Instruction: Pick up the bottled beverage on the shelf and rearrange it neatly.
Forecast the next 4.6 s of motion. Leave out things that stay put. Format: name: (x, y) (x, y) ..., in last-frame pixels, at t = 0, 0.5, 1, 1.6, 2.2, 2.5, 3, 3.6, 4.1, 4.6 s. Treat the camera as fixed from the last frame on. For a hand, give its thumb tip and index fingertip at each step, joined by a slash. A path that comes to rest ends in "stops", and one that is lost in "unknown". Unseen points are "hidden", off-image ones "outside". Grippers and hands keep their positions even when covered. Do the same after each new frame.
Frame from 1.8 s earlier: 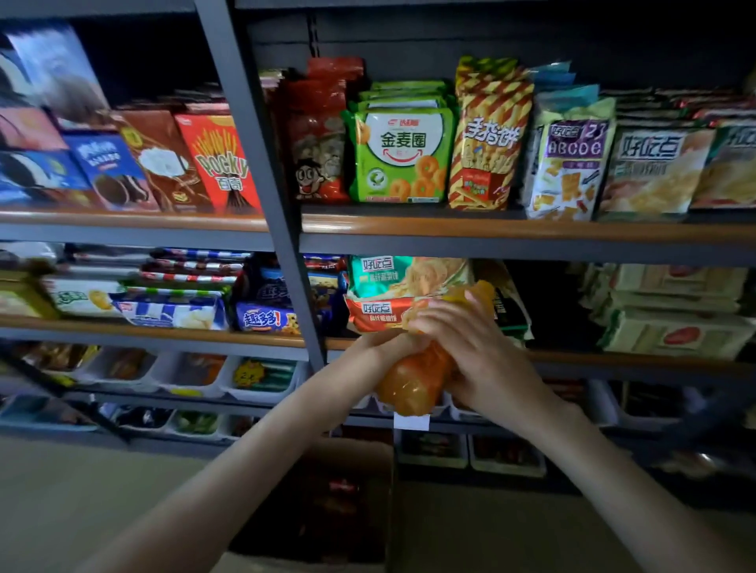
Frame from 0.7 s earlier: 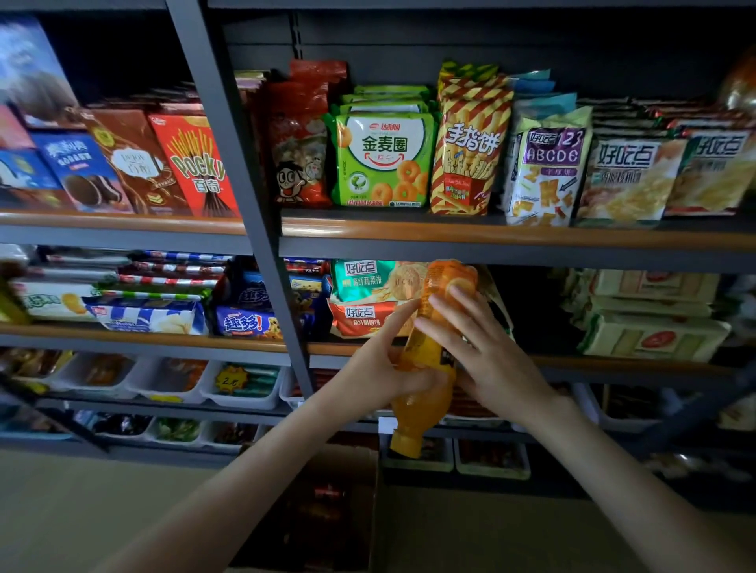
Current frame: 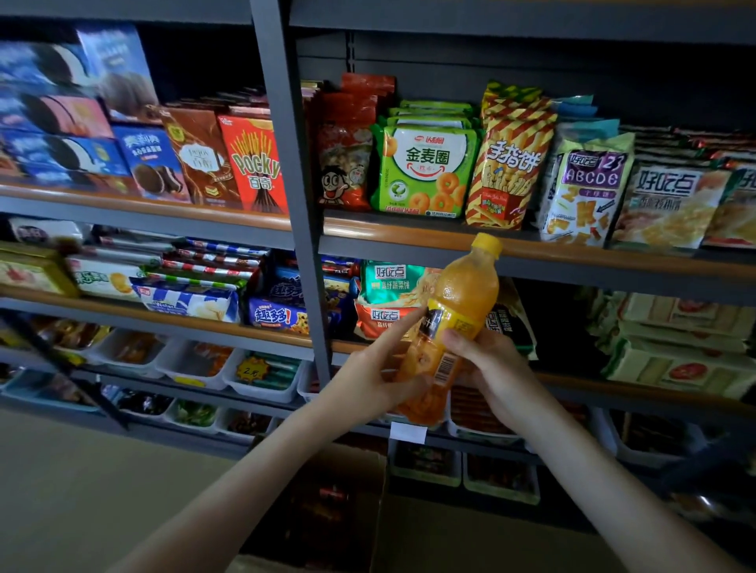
orange juice bottle with yellow cap: (449, 331) (436, 317) (452, 312) (582, 157) outside outside outside outside stops
left hand: (427, 381)/(426, 305) (418, 344)/(409, 304) (432, 364)/(412, 307) (487, 232)/(490, 183) outside outside outside outside outside outside
right hand: (442, 335)/(430, 326) (440, 303)/(423, 301) (458, 296)/(434, 300) (560, 167)/(559, 146) outside outside outside outside outside outside

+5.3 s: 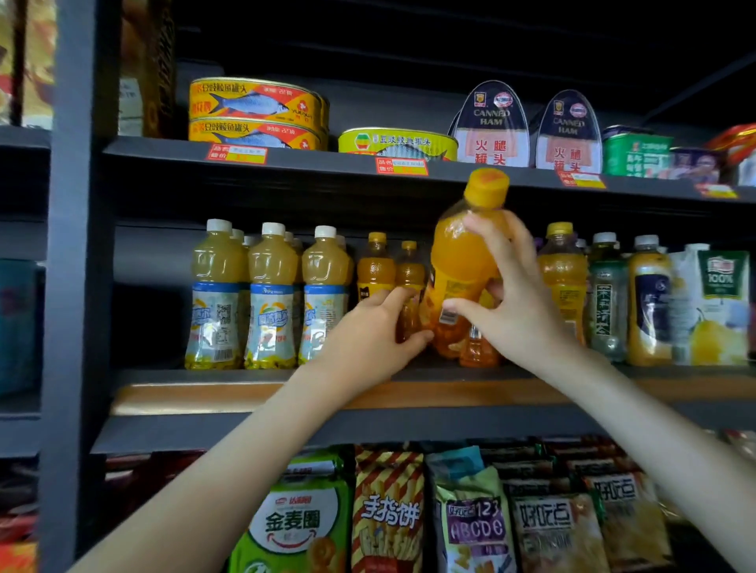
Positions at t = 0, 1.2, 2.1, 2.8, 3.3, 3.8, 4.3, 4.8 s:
orange juice bottle with yellow cap: (463, 267) outside outside outside outside outside outside outside
left hand: (433, 327)/(417, 281) outside outside outside unknown
right hand: (441, 301)/(461, 222) outside outside outside outside outside outside outside

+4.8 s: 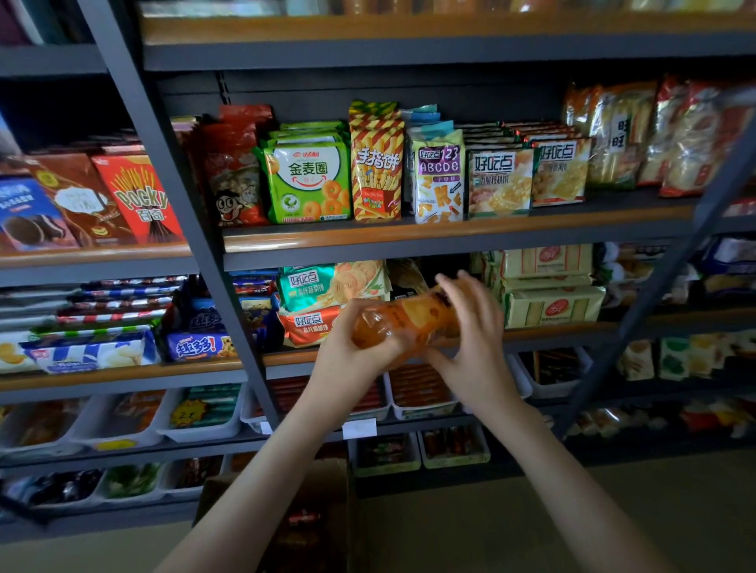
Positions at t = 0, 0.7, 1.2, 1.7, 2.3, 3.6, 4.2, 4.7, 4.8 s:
orange juice bottle with yellow cap: (411, 323) (599, 45) outside outside outside stops
orange juice bottle with yellow cap: outside outside outside outside outside outside outside (465, 239) (464, 257)
left hand: (419, 336)/(395, 307) (518, 104)/(517, 83) outside outside outside outside (527, 48)/outside (491, 240)/(454, 212) (493, 255)/(459, 226)
right hand: (413, 342)/(436, 277) (568, 69)/(579, 45) outside outside outside outside outside (475, 278)/(491, 205) (465, 293)/(482, 230)

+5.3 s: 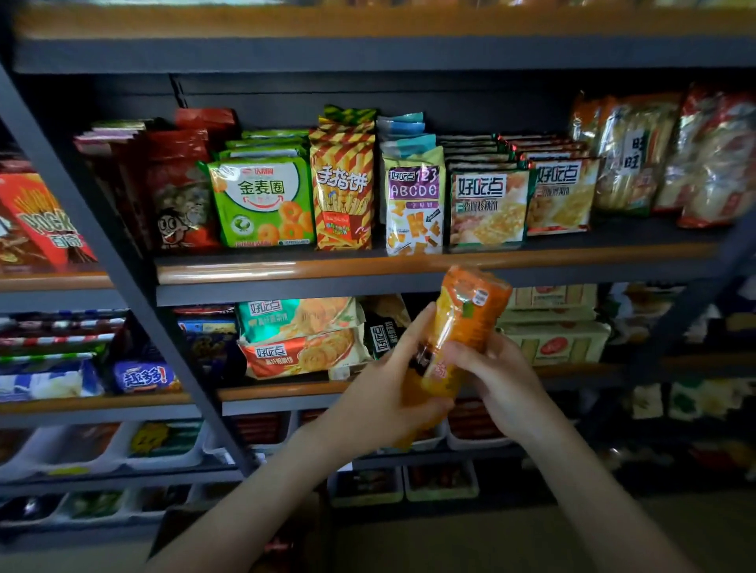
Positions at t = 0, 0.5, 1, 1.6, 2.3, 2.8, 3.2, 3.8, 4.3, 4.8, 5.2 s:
orange juice bottle with yellow cap: (452, 345) (417, 356) (432, 351) (436, 354) (473, 261) outside outside outside outside stops
left hand: (451, 397)/(436, 299) (430, 397)/(409, 337) (386, 333)/(407, 336) (442, 396)/(422, 305) (423, 313)/(420, 265) (476, 23)/outside outside outside outside outside outside
right hand: (444, 347)/(435, 324) (433, 372)/(444, 293) (413, 381)/(425, 330) (440, 350)/(423, 331) (476, 262)/(469, 246) outside outside outside outside outside outside

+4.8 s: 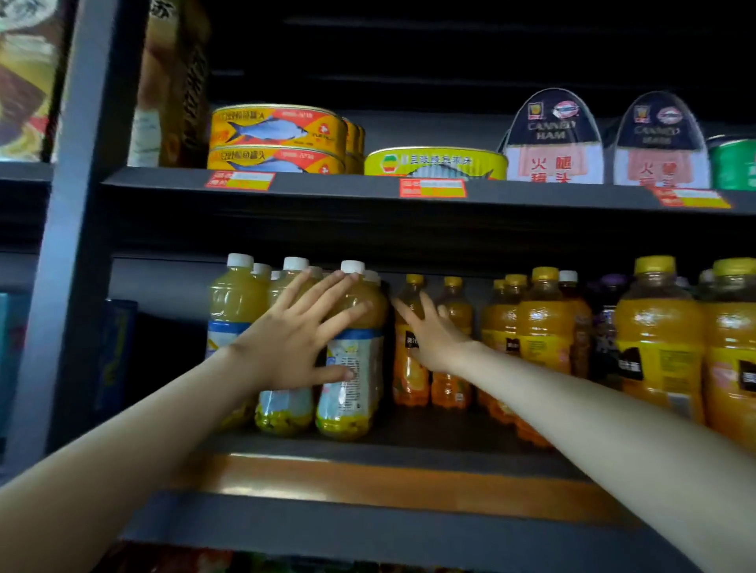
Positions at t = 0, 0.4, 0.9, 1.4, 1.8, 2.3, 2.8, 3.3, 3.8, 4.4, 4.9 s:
orange juice bottle with yellow cap: (411, 343) (411, 343) (412, 342) (443, 337) (694, 337) outside hidden hidden hidden outside outside
left hand: (355, 368)/(354, 305) (351, 371)/(357, 305) (347, 379)/(352, 311) (382, 361)/(372, 312) (651, 437)/(569, 305) unknown
right hand: (416, 344)/(390, 290) (395, 335)/(395, 287) (400, 334)/(411, 280) (431, 343)/(430, 283) (635, 396)/(731, 255) unknown

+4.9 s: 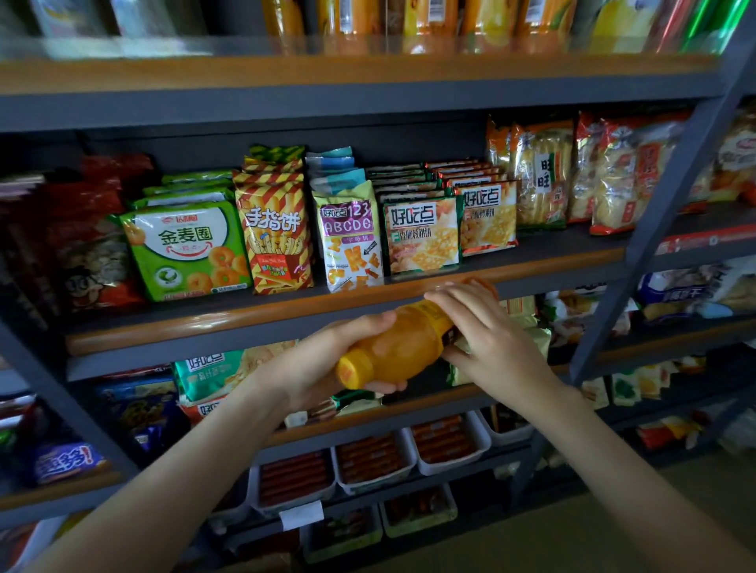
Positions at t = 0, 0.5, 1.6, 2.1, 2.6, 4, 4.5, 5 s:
orange juice bottle with yellow cap: (413, 337) (445, 150) outside outside outside stops
orange juice bottle with yellow cap: (283, 17) (283, 17) (283, 17) (283, 17) (283, 17) outside (428, 126) (353, 264)
left hand: (406, 320)/(412, 328) (444, 226)/(426, 108) (162, 48)/outside (162, 44)/outside (160, 41)/outside outside (391, 194)/(364, 127) (327, 290)/(314, 263)
right hand: (434, 342)/(428, 292) (430, 195)/(452, 111) (223, 4)/outside (217, 33)/outside (235, 49)/outside outside (444, 120)/(519, 12) (352, 261)/(403, 190)

